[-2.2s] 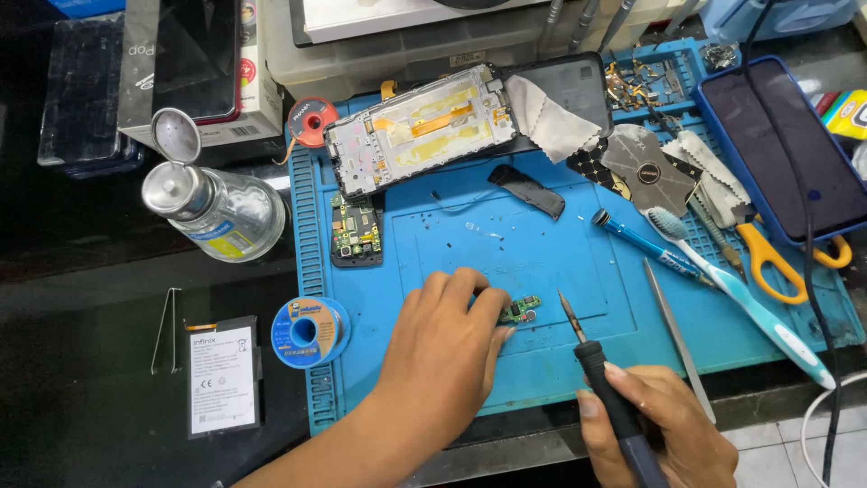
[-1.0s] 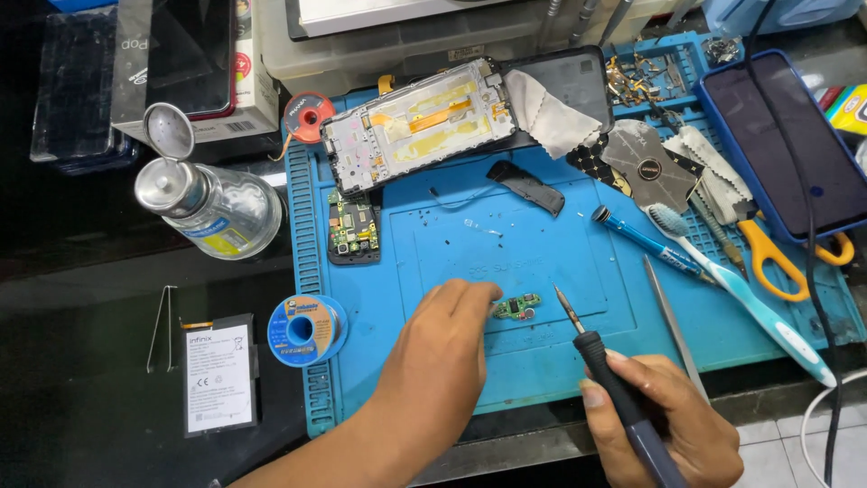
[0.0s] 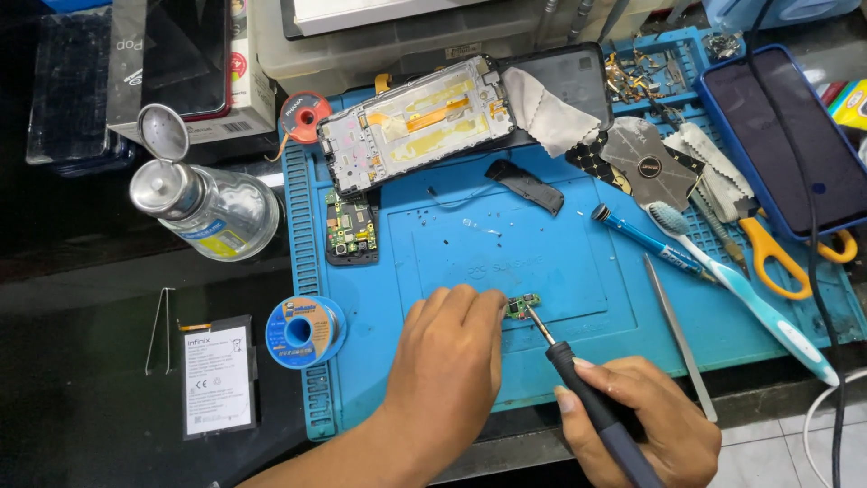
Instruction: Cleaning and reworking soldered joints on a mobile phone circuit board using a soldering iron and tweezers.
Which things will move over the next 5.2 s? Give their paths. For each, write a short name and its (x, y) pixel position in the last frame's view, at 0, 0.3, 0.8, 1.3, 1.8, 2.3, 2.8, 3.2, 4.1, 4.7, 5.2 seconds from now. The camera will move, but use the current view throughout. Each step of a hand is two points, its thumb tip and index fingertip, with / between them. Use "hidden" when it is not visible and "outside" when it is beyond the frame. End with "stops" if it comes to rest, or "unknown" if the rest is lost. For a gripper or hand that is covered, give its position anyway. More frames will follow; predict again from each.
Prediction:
soldering iron with dark handle: (593, 404) (592, 403) (595, 404) (594, 405) (585, 406) (603, 403) (619, 399) (658, 397) (629, 388) (613, 382) (609, 382)
left hand: (498, 314)/(500, 312) (498, 313)/(500, 313) (494, 317)/(501, 314) (495, 313)/(501, 307) (496, 317)/(506, 311) (501, 309)/(508, 306) (499, 313)/(519, 306) (519, 309)/(544, 300) (449, 307)/(486, 292) (462, 307)/(483, 296) (463, 301)/(484, 299)
right hand: (560, 387)/(579, 360) (560, 386)/(578, 359) (560, 381)/(579, 357) (561, 385)/(578, 359) (554, 391)/(570, 366) (574, 379)/(590, 362) (588, 371)/(607, 353) (632, 370)/(646, 355) (584, 366)/(599, 339) (568, 361)/(584, 335) (564, 361)/(578, 338)

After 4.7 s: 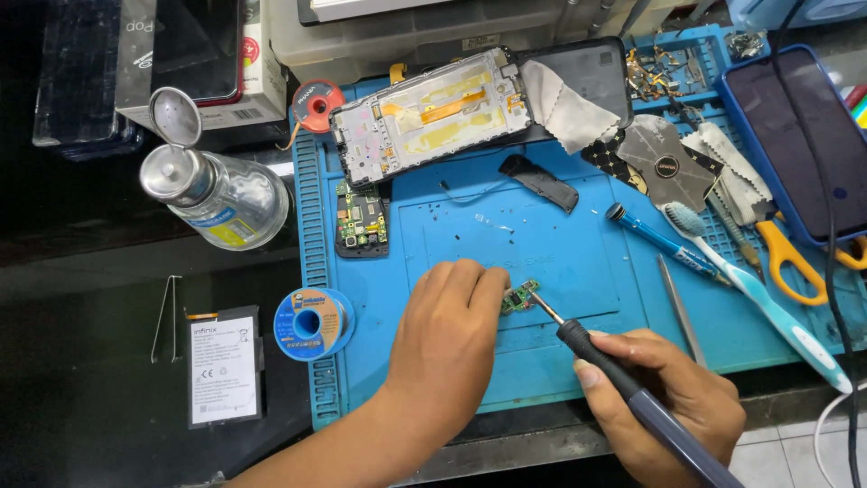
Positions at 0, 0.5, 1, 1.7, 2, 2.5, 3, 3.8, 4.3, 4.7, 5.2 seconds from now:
soldering iron with dark handle: (627, 385) (622, 385) (617, 385) (616, 387) (613, 388) (608, 393) (607, 396) (607, 395) (605, 394) stops
left hand: (473, 304)/(495, 294) (474, 298)/(496, 297) (475, 297)/(497, 296) (467, 304)/(498, 288) (448, 327)/(487, 293) (513, 318)/(504, 306) (509, 312)/(500, 302) stops
right hand: (581, 363)/(598, 337) (577, 362)/(592, 339) (572, 361)/(588, 338) (572, 362)/(588, 340) (570, 368)/(586, 343) (564, 374)/(578, 350) (564, 377)/(579, 353) (562, 378)/(574, 351) (563, 378)/(575, 352) (560, 376)/(576, 352) (561, 380)/(576, 359)

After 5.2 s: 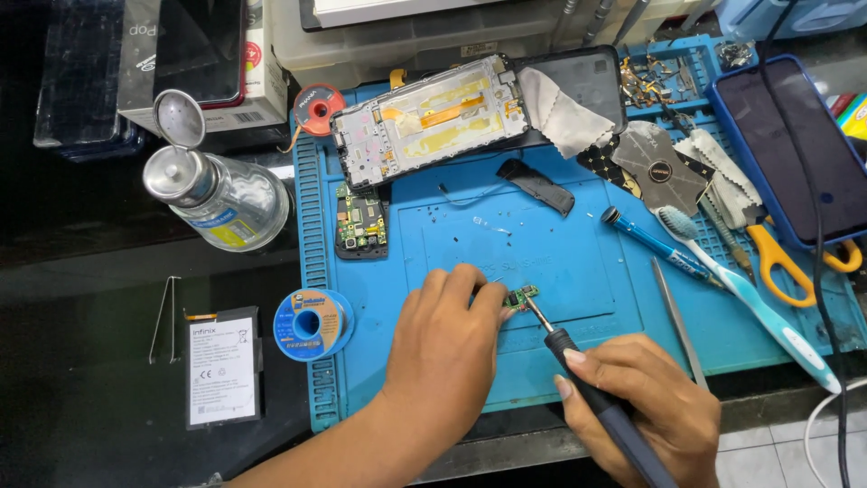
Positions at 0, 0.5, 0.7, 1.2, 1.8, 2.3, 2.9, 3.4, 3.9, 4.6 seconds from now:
soldering iron with dark handle: (597, 397) (600, 396) (598, 396) (601, 395) (601, 393) (603, 393) (597, 395) (604, 394) (617, 393) (763, 400)
left hand: (505, 310)/(497, 302) (507, 311)/(499, 301) (506, 309)/(498, 301) (508, 309)/(498, 301) (507, 310)/(497, 302) (508, 310)/(498, 300) (508, 309)/(497, 304) (509, 309)/(497, 304) (508, 309)/(497, 304) (507, 297)/(503, 283)
right hand: (558, 378)/(574, 357) (559, 376)/(574, 351) (559, 379)/(574, 354) (559, 376)/(573, 351) (561, 375)/(576, 350) (563, 375)/(580, 349) (557, 378)/(575, 359) (563, 372)/(583, 347) (579, 368)/(592, 345) (711, 375)/(681, 348)

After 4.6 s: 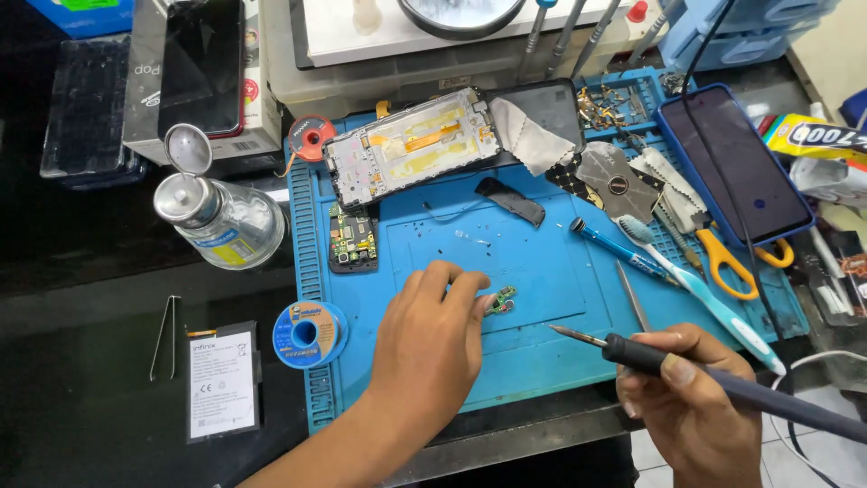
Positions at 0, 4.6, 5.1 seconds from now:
small green circuit board: (499, 301) (492, 280) (492, 280)
left hand: (486, 302)/(483, 289) (446, 266)/(454, 243) (417, 208)/(422, 178)

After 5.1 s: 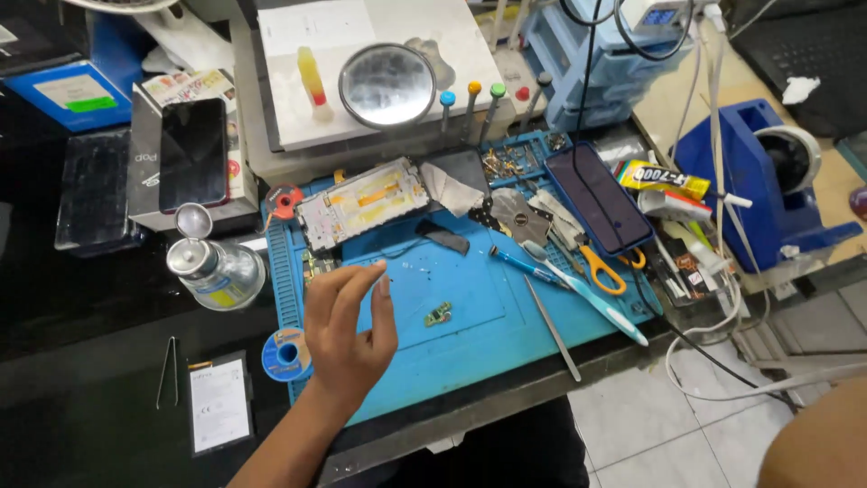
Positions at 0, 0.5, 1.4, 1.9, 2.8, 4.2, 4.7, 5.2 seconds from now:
soldering iron with dark handle: hidden hidden (666, 302) (623, 326) (552, 367) (552, 362) (549, 366) (541, 357)
left hand: (380, 280)/(381, 264) (394, 337)/(391, 319) (423, 356)/(418, 339) (390, 334)/(395, 325) (389, 324)/(406, 326) (391, 335)/(411, 314) (388, 327)/(406, 330) (424, 336)/(422, 329)

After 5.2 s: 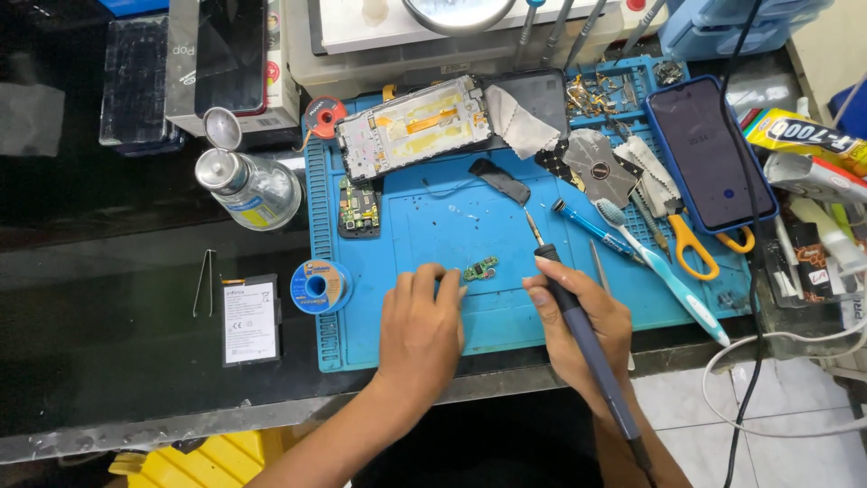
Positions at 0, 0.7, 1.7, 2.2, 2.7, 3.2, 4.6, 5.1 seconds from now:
soldering iron with dark handle: (585, 333) (580, 334) (597, 362) (588, 348) (585, 349) (583, 349) (571, 357) (571, 352)
left hand: (455, 285)/(453, 277) (455, 298)/(472, 292) (465, 282)/(462, 285) stops
right hand: (531, 295)/(539, 263) (516, 305)/(532, 269) (544, 326)/(560, 304) (527, 313)/(541, 296) (525, 313)/(536, 294) (523, 313)/(535, 294) (516, 327)/(523, 303) (522, 326)/(521, 307)

